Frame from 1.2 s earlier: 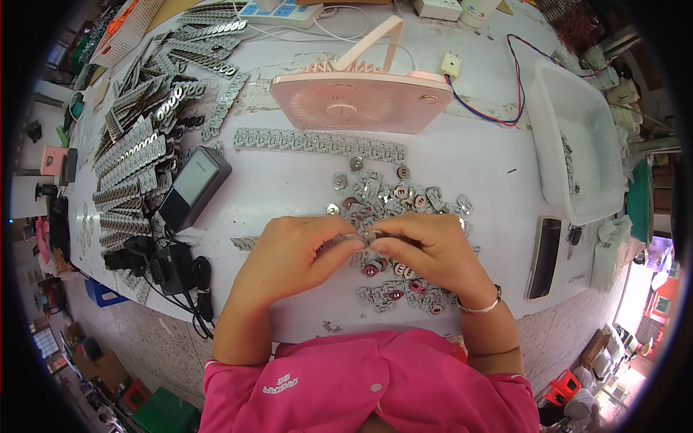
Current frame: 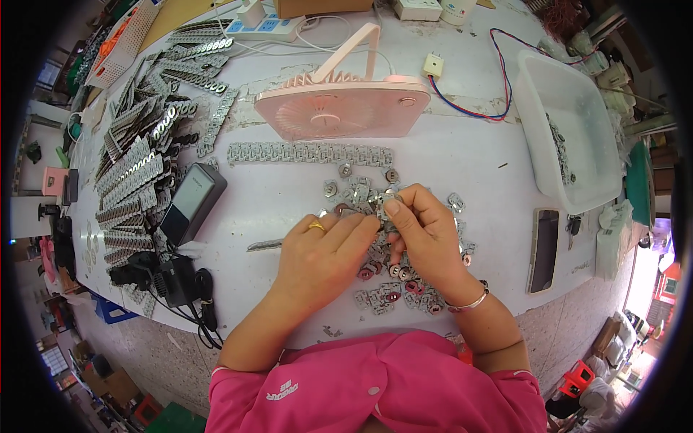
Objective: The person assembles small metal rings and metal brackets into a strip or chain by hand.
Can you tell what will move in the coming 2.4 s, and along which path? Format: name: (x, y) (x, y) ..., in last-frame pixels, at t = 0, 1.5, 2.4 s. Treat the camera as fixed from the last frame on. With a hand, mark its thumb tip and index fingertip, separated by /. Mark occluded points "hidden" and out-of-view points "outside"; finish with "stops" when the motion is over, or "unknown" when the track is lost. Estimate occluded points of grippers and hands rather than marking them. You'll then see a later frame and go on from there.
long metal bracket strip: (309, 239) (324, 259) (297, 229)
small metal bracket with ring: (387, 209) (466, 291) (561, 251)
left hand: (358, 235)/(367, 218) (371, 282)/(380, 238) (338, 219)/(337, 202)
right hand: (386, 208)/(388, 219) (469, 303)/(466, 297) (557, 243)/(561, 245)

